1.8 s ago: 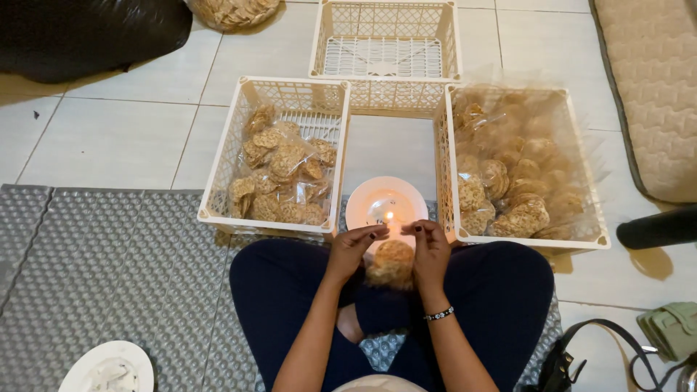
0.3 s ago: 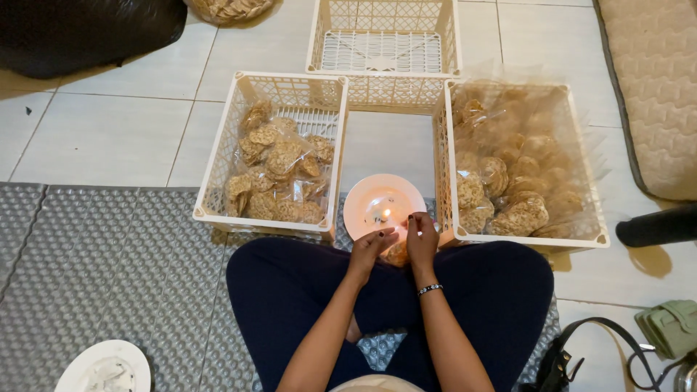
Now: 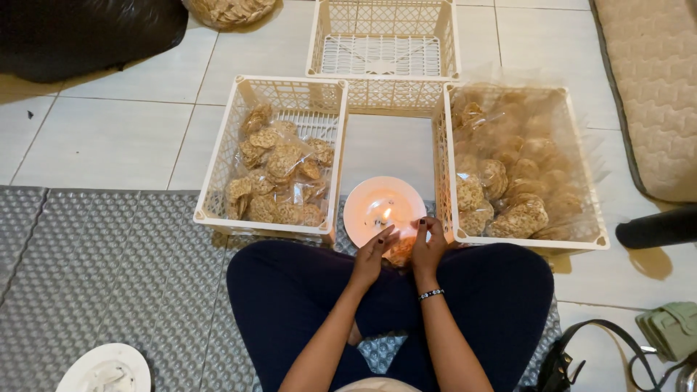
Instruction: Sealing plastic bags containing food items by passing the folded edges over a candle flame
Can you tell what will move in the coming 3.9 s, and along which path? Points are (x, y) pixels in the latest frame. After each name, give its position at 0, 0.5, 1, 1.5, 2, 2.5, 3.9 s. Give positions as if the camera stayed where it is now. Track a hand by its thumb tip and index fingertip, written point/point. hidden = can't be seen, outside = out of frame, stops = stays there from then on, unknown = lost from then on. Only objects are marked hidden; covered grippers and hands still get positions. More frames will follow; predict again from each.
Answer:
small clear plastic bag of crackers: (400, 250) (406, 260) (403, 260) (399, 256) (396, 253) (393, 248) (385, 249)
left hand: (382, 237)/(392, 225) (387, 235)/(403, 234) (401, 248)/(403, 240) (391, 241)/(397, 239) (387, 237)/(394, 236) (373, 235)/(380, 231) (367, 237)/(374, 235)
right hand: (425, 219)/(418, 222) (428, 217)/(427, 216) (421, 217)/(417, 221) (420, 216)/(418, 217) (410, 216)/(410, 216) (407, 213)/(406, 213) (400, 216)/(399, 217)

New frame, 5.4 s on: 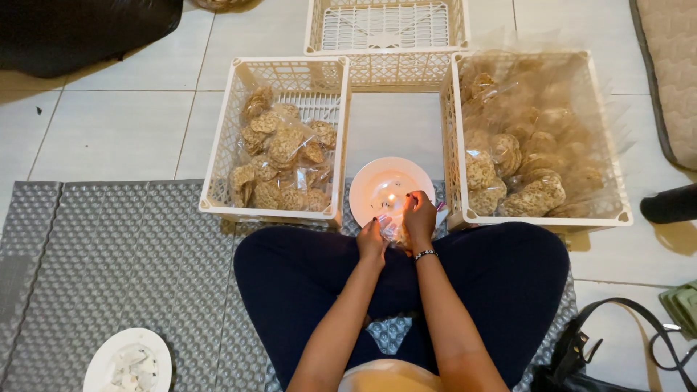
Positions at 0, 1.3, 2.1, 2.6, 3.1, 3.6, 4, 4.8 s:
left hand: (376, 218)/(380, 216) (378, 209)/(377, 211) (384, 207)/(384, 208) (386, 211)/(383, 209) (387, 208)/(377, 206) (392, 206)/(375, 206) (388, 206)/(369, 209) (382, 214)/(362, 220)
right hand: (411, 194)/(410, 195) (415, 193)/(413, 193) (423, 193)/(421, 193) (424, 195)/(423, 193) (430, 192)/(428, 192) (437, 194)/(436, 192) (434, 192)/(433, 190) (422, 195)/(421, 194)

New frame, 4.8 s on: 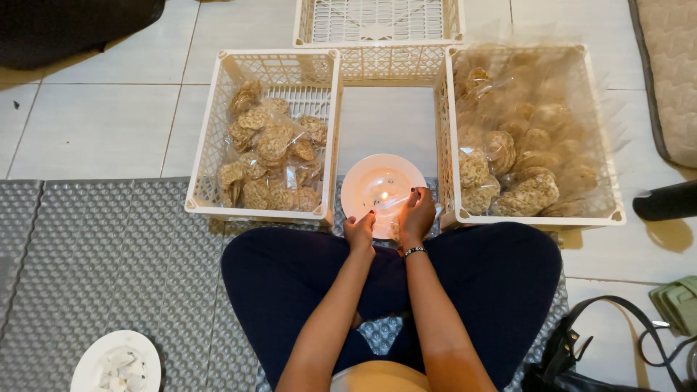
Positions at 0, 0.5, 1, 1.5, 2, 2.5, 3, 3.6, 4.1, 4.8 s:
small clear plastic bag of crackers: (391, 226) (393, 232) (403, 240) (394, 254) (386, 256) (388, 254) stops
left hand: (375, 210)/(356, 216) (371, 219)/(359, 219) (378, 234)/(381, 234) (366, 245)/(360, 239) (365, 250)/(363, 238) (365, 253)/(365, 251) (366, 251)/(366, 249) (365, 253)/(369, 249) (365, 262)/(375, 265) (370, 258)/(371, 254)
right hand: (415, 191)/(415, 190) (415, 197)/(413, 195) (433, 224)/(429, 223) (434, 245)/(421, 243) (409, 249)/(411, 240) (411, 246)/(411, 245) (417, 246)/(419, 239) (418, 248)/(417, 239) (419, 263)/(406, 262) (415, 252)/(415, 246)

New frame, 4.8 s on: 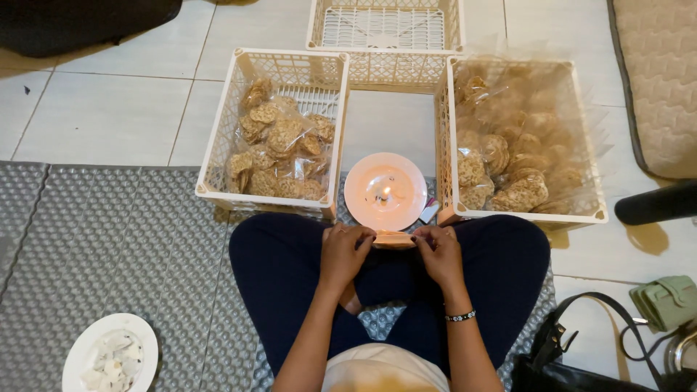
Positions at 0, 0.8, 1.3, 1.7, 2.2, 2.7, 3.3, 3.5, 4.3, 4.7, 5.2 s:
small clear plastic bag of crackers: (393, 240) (398, 239) (399, 238) (397, 237) (388, 232) (386, 222) (390, 224) (387, 221) (386, 224) (385, 226) (391, 226)
left hand: (373, 239)/(374, 235) (393, 240)/(394, 233) (386, 233)/(388, 231) (376, 230)/(378, 229) (357, 223)/(360, 221) (362, 225)/(367, 216) (376, 218)/(377, 215) (375, 218)/(375, 218) (382, 216)/(380, 219) (376, 217)/(376, 221) (377, 221)/(377, 222)
right hand: (414, 239)/(414, 233) (405, 238)/(402, 234) (409, 234)/(407, 230) (413, 231)/(411, 227) (404, 224)/(401, 222) (404, 213)/(401, 215) (404, 211)/(400, 211) (397, 216)/(395, 206) (390, 218)/(389, 214) (395, 215)/(394, 213) (410, 211)/(409, 210)

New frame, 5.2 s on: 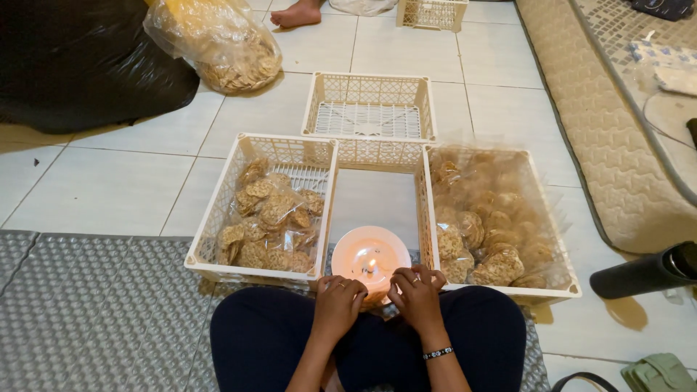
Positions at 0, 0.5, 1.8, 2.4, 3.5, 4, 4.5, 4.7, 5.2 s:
small clear plastic bag of crackers: (377, 299) (372, 302) (368, 302) (370, 302) (368, 296) (367, 302) (362, 306) (362, 306) (371, 304)
left hand: (363, 294)/(363, 296) (368, 297)/(368, 297) (366, 297)/(360, 300) (363, 296)/(363, 299) (370, 299)/(372, 289) (364, 299)/(361, 300) (351, 301)/(349, 301) (334, 296)/(331, 297) (366, 301)/(370, 297)
right hand: (395, 284)/(393, 283) (376, 299)/(376, 298) (375, 296)/(373, 295) (377, 297)/(379, 300) (375, 297)/(376, 298) (375, 299)/(375, 300) (374, 298)/(378, 303) (381, 298)/(382, 303) (375, 301)/(380, 305)

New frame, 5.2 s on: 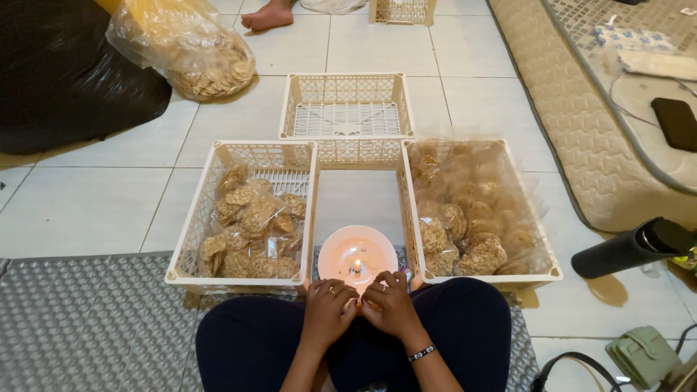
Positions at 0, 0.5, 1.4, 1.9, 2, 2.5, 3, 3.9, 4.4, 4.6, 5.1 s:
small clear plastic bag of crackers: (358, 304) (352, 307) (348, 310) (346, 307) (346, 308) (343, 309) (342, 310) (344, 314) (344, 311) (343, 309) (353, 307)
left hand: (353, 301)/(357, 297) (340, 301)/(349, 296) (332, 300)/(336, 299) (321, 294)/(324, 292) (319, 294)/(323, 291) (326, 298)/(330, 297) (331, 303)/(336, 296) (341, 308)/(342, 309) (326, 302)/(329, 301) (325, 301)/(327, 299) (351, 303)/(351, 303)
right hand: (362, 300)/(368, 304) (363, 299)/(365, 302) (363, 302)/(361, 305) (370, 299)/(369, 304) (371, 299)/(370, 303) (353, 305)/(354, 286) (353, 306)/(351, 308) (346, 309)/(350, 309) (361, 300)/(360, 305) stops

